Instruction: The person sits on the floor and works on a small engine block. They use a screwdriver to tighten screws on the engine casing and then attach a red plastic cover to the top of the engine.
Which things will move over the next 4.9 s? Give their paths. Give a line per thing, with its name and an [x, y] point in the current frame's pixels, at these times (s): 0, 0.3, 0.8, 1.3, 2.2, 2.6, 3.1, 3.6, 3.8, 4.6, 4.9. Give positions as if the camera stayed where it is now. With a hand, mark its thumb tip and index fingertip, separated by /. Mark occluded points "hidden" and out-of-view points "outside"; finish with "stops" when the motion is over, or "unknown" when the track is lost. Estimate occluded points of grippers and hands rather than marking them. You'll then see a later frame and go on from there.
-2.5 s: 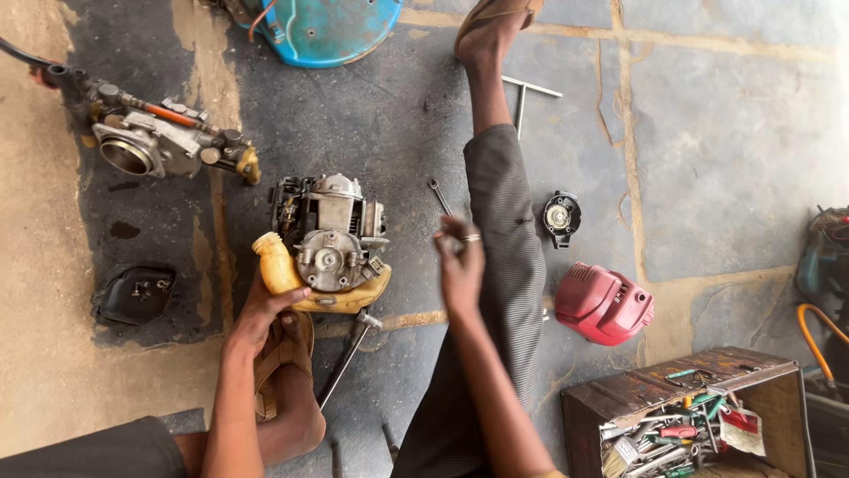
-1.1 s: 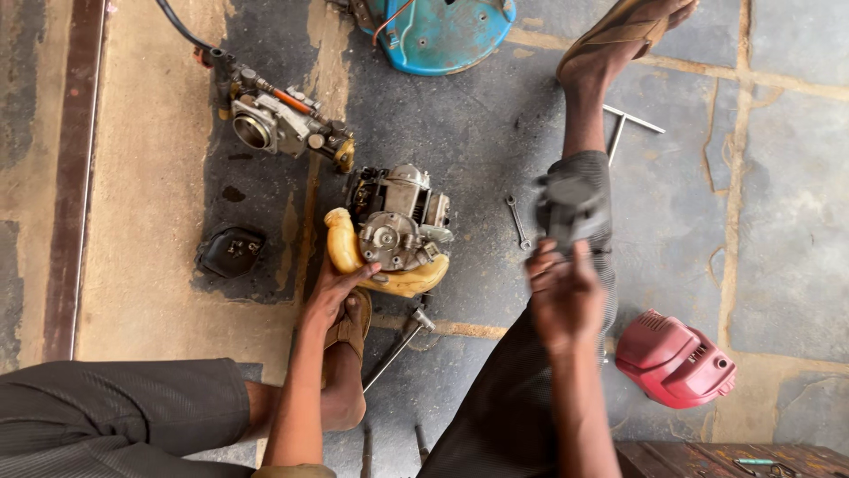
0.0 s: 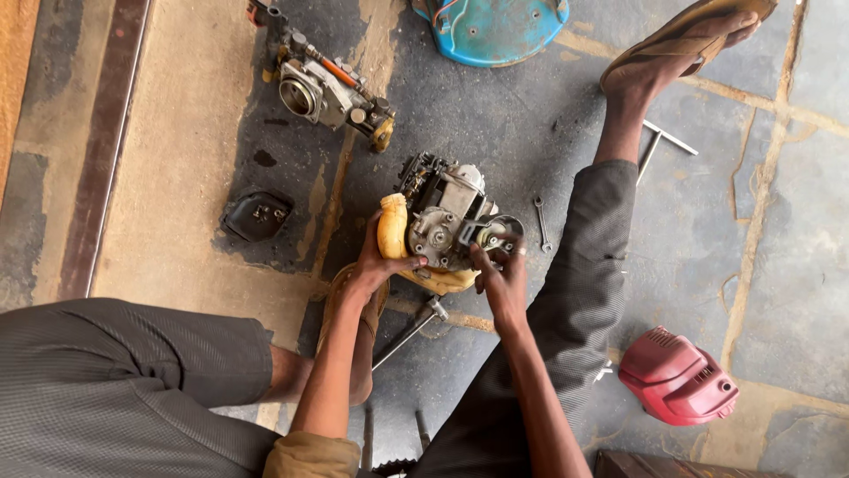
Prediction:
black round recoil starter cover: [496, 239] [487, 228] [487, 216] [507, 213] [443, 232] [442, 231] [441, 235] [440, 229] stops
right hand: [476, 246]/[492, 241] [483, 218]/[492, 213] [460, 220]/[487, 210] [508, 218]/[517, 191] [442, 236]/[457, 207] [435, 229]/[451, 203] [439, 237]/[449, 212] [439, 234]/[448, 210] [437, 233]/[445, 210] [614, 259]/[627, 240] [618, 254]/[617, 246]

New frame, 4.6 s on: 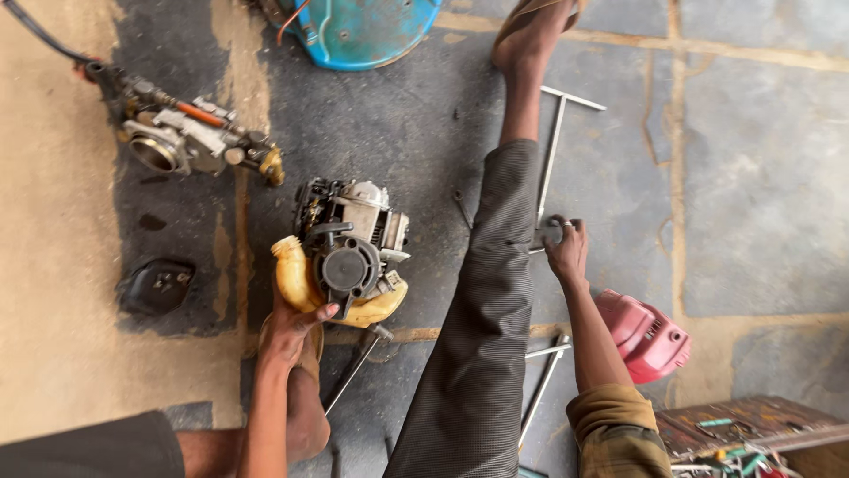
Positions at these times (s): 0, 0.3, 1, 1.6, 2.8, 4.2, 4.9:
small dark screw: [545, 232] [550, 228] [467, 256] [353, 296] [323, 308] hidden hidden
right hand: [548, 241]/[556, 220] [551, 235]/[548, 228] [501, 258]/[500, 245] [375, 301]/[371, 285] [352, 303]/[350, 294] [413, 325]/[410, 322] [382, 351]/[386, 353]

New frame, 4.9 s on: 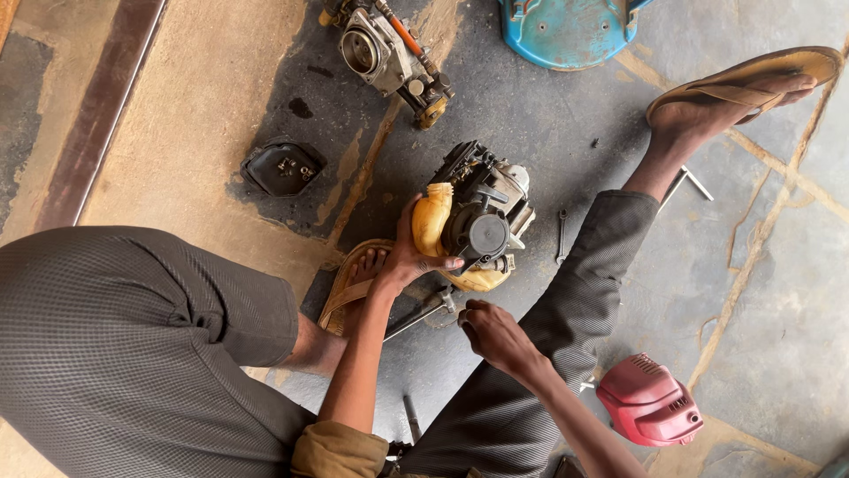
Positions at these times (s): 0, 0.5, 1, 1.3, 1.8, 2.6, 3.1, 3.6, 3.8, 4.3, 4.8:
black round recoil starter cover: [484, 234] [474, 225] [463, 229] [462, 228] [462, 228] [474, 242] stops
small dark screw: [594, 142] [594, 142] [594, 142] [594, 142] [594, 142] [595, 143] [565, 177] [540, 193] [515, 224] [497, 231] [498, 231]
right hand: [465, 323]/[466, 326] [480, 247]/[467, 237] [466, 251]/[455, 245] [463, 244]/[458, 243] [455, 232]/[462, 232] [592, 159]/[598, 131] [577, 179]/[566, 173] [556, 190]/[552, 189] [533, 219]/[520, 220] [504, 237]/[501, 219] [503, 238]/[500, 220]

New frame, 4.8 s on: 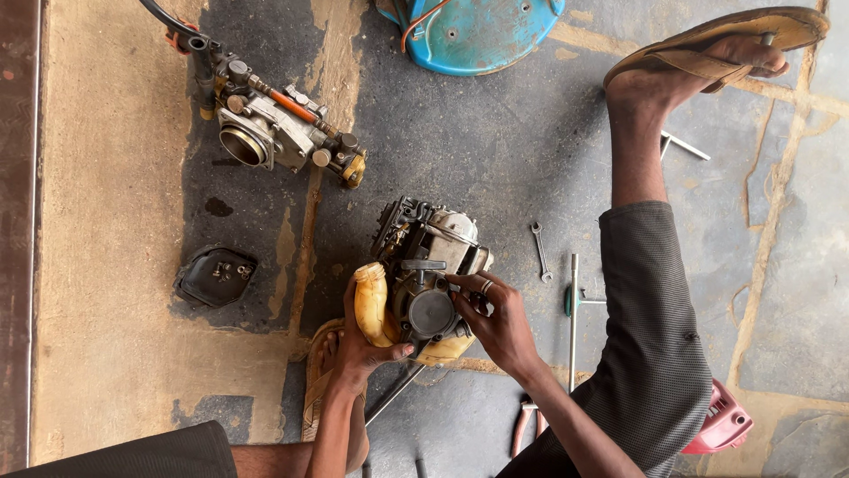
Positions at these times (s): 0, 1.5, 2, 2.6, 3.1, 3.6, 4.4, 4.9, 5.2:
black round recoil starter cover: [430, 311] [430, 307] [428, 305] [420, 299] [422, 298] [425, 297] stops
green-handled T screwdriver: [572, 300] [572, 300] [572, 300] [572, 300] [576, 291] [579, 286] [531, 281] [520, 276] [496, 273]
small steel spanner: [541, 251] [541, 251] [541, 251] [541, 251] [541, 251] [541, 258] [529, 313] stops
small dark screw: [451, 287] [433, 282] [434, 280] hidden hidden hidden hidden hidden hidden
left hand: [408, 354]/[360, 276] [406, 352]/[358, 270] [406, 348]/[358, 271] [402, 340]/[357, 266] [401, 342]/[357, 268] [401, 342]/[357, 265] [401, 337]/[353, 260] [420, 335]/[349, 251] [418, 330]/[424, 277]
right hand: [455, 299]/[447, 279] [443, 293]/[435, 280] [444, 292]/[436, 279] [451, 279]/[442, 265] [545, 287]/[551, 280] [556, 292]/[571, 283] [522, 273]/[542, 276] [504, 266]/[509, 241] [480, 258]/[487, 228]

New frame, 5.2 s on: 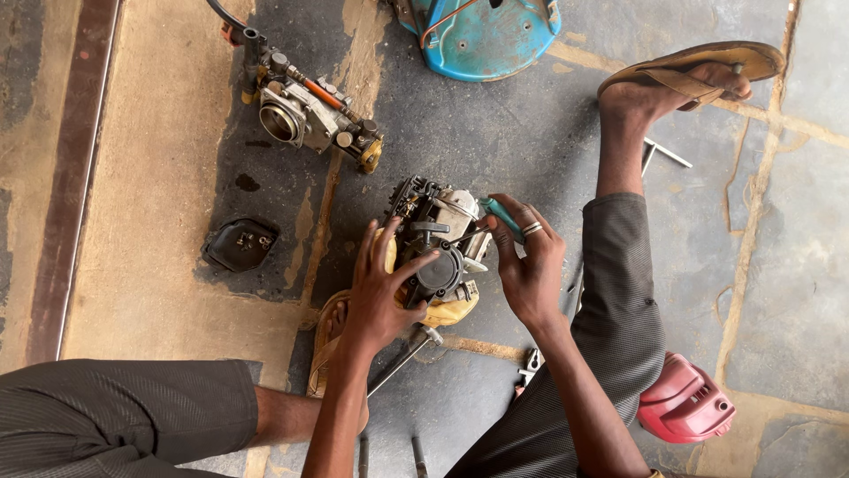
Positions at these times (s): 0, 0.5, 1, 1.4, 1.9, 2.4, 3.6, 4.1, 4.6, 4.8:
green-handled T screwdriver: [501, 218] [491, 212] [481, 213] [479, 211] [439, 228] [468, 245] [452, 232] [471, 246] [454, 236] [463, 242]
left hand: [425, 305]/[433, 251] [418, 307]/[437, 256] [418, 297]/[436, 252] [443, 286]/[437, 243] [454, 277]/[441, 242] stops
right hand: [486, 221]/[493, 196] [480, 214]/[483, 189] [469, 219]/[472, 193] [469, 217]/[471, 193] [447, 245]/[436, 217] [465, 252]/[464, 222] [456, 235]/[472, 213] [469, 234]/[472, 204] [446, 245]/[443, 219] [455, 245]/[466, 225]

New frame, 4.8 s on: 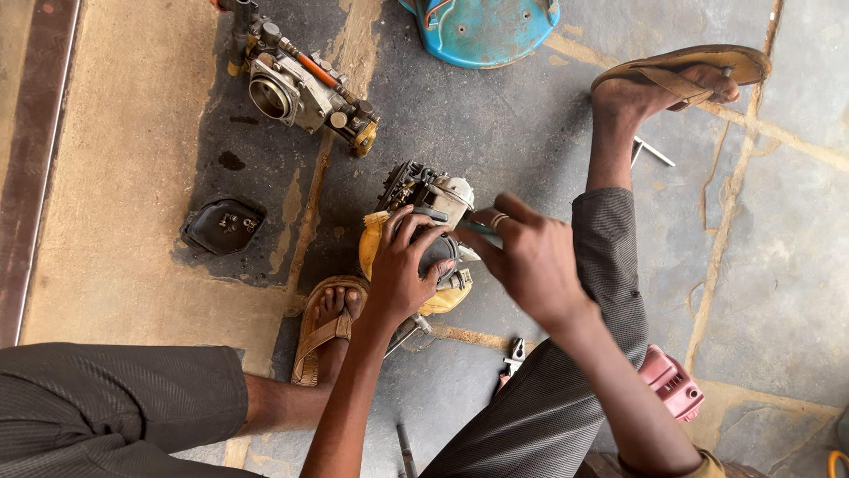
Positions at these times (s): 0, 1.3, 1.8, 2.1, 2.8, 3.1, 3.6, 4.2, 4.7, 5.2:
green-handled T screwdriver: [479, 230] [483, 222] [476, 235] [481, 221] [472, 227] [475, 233] [471, 229] [487, 225] [480, 235] [483, 212]
left hand: [451, 265]/[446, 229] [452, 265]/[446, 228] [453, 265]/[446, 228] [452, 266]/[445, 229] [452, 265]/[445, 229] [451, 266]/[446, 230] [452, 266]/[447, 230] [451, 267]/[447, 231] [448, 267]/[444, 230] [437, 293]/[448, 228]
right hand: [463, 233]/[475, 213] [464, 219]/[474, 205] [466, 223]/[473, 189] [467, 218]/[480, 200] [462, 240]/[468, 207] [462, 225]/[468, 193] [454, 252]/[459, 205] [459, 229]/[481, 210] [461, 259]/[473, 221] [473, 213]/[467, 204]

